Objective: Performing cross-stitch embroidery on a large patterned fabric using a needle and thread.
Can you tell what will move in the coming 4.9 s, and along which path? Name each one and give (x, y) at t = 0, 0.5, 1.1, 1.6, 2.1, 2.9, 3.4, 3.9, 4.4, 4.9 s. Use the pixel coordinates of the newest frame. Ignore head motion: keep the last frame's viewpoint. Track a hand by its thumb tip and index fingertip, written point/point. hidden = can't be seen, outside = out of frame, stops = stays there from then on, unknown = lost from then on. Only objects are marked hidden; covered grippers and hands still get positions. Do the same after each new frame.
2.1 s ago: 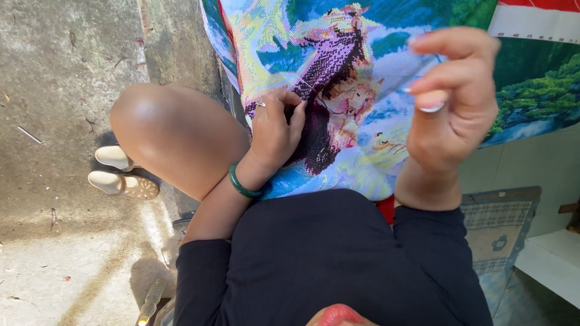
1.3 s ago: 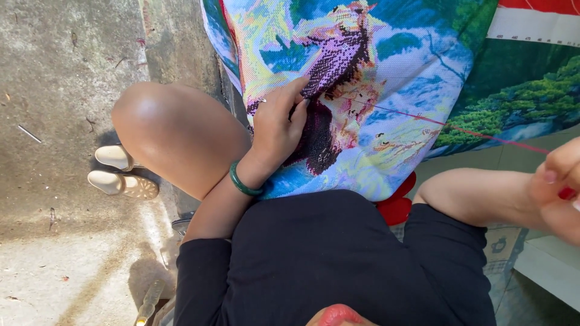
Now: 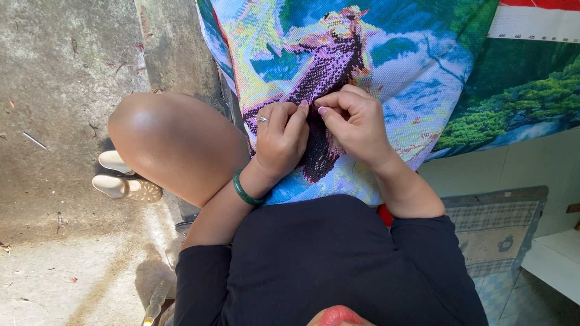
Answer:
needle with dark red thread: (313, 104) (313, 105) (316, 105) (301, 104) (563, 207) (317, 106) (315, 106) (319, 105) (309, 107) (505, 176)
left hand: (307, 109)/(310, 106) (308, 110)/(311, 106) (307, 111)/(313, 104) (305, 114)/(302, 117) (308, 116)/(322, 105) (308, 111)/(312, 107) (312, 111)/(311, 110) (312, 112)/(313, 109) (308, 116)/(307, 125) (311, 114)/(298, 98)
right hand: (322, 110)/(315, 105) (322, 109)/(315, 106) (319, 104)/(318, 104) (306, 95)/(304, 100) (561, 213)/(548, 204) (326, 108)/(318, 104) (325, 106)/(316, 106) (324, 100)/(322, 104) (314, 96)/(307, 85) (464, 195)/(459, 186)

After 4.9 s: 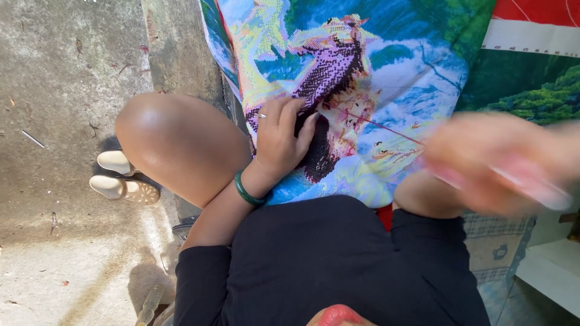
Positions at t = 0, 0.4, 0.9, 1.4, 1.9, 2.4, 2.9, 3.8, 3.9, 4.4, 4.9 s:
needle with dark red thread: (503, 174) (491, 310) (343, 133) (316, 104) (318, 104) (319, 103) (318, 102) (308, 102) (337, 102) (561, 187) (325, 106)
left hand: (314, 116)/(303, 99) (313, 101)/(310, 82) (311, 100)/(313, 98) (311, 102)/(313, 101) (312, 102)/(315, 102) (313, 101)/(315, 98) (313, 101)/(315, 100) (310, 110)/(301, 105) (310, 111)/(299, 102) (313, 107)/(329, 94) (316, 107)/(316, 105)
right hand: (464, 193)/(459, 184) (488, 314)/(481, 300) (349, 132)/(345, 133) (323, 108)/(319, 105) (324, 108)/(320, 105) (324, 103)/(319, 103) (321, 101)/(319, 104) (312, 96)/(314, 99) (351, 100)/(348, 106) outside/(566, 207) (333, 110)/(329, 105)

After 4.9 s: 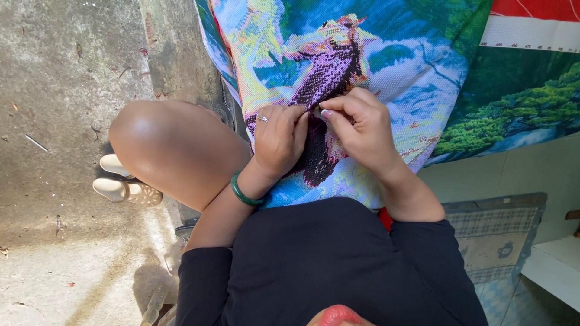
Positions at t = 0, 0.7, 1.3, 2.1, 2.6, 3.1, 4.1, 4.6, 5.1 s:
needle with dark red thread: (318, 108) (314, 108) (314, 107) (314, 107) (313, 107) (314, 106) (311, 109) (424, 73) (514, 120)
right hand: (326, 111)/(322, 106) (322, 110)/(314, 109) (322, 111)/(312, 108) (321, 111)/(312, 109) (323, 108)/(314, 110) (319, 102)/(317, 109) (314, 103)/(328, 88) (444, 66)/(439, 69) (527, 128)/(541, 113)

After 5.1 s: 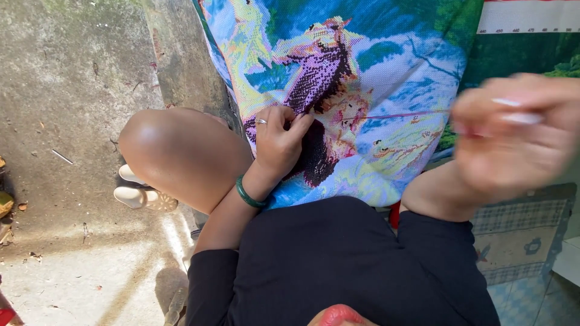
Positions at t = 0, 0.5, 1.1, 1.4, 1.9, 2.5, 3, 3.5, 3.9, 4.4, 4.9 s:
needle with dark red thread: (497, 109) (308, 108) (306, 106) (306, 106) (307, 108) (315, 96) (533, 147) (310, 109) stops
left hand: (304, 117)/(309, 113) (306, 109)/(298, 100) (302, 105)/(303, 107) (302, 105)/(304, 107) (303, 108)/(303, 108) (301, 116)/(291, 115) (302, 115)/(316, 101) (299, 108)/(300, 104) (303, 107)/(304, 110) stops
right hand: (510, 116)/(523, 100) (316, 110)/(311, 106) (313, 110)/(307, 108) (313, 108)/(307, 109) (310, 107)/(309, 108) (324, 94)/(321, 97) (575, 161)/(539, 162) (318, 111)/(313, 106) (316, 110)/(309, 107) (315, 109)/(307, 107) (305, 107)/(309, 103)

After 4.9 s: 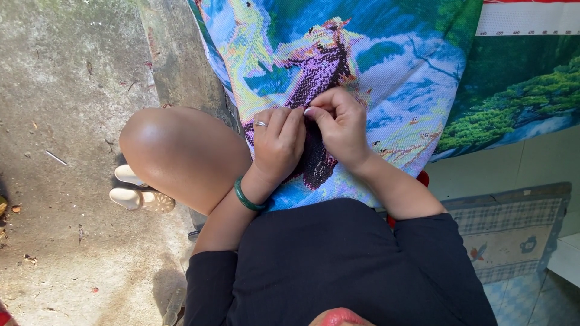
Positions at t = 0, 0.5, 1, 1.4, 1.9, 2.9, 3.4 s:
needle with dark red thread: (305, 110) (347, 100) (439, 110) (312, 107) (309, 108) (308, 110) (304, 108)
left hand: (305, 110)/(304, 108) (304, 113)/(302, 107) (305, 116)/(308, 116) (299, 109)/(300, 96) (305, 108)/(305, 107) stops
right hand: (305, 107)/(309, 104) (353, 98)/(358, 100) (452, 109)/(457, 96) (318, 110)/(314, 104) (317, 111)/(310, 110) (311, 107)/(311, 111) (304, 97)/(307, 73)

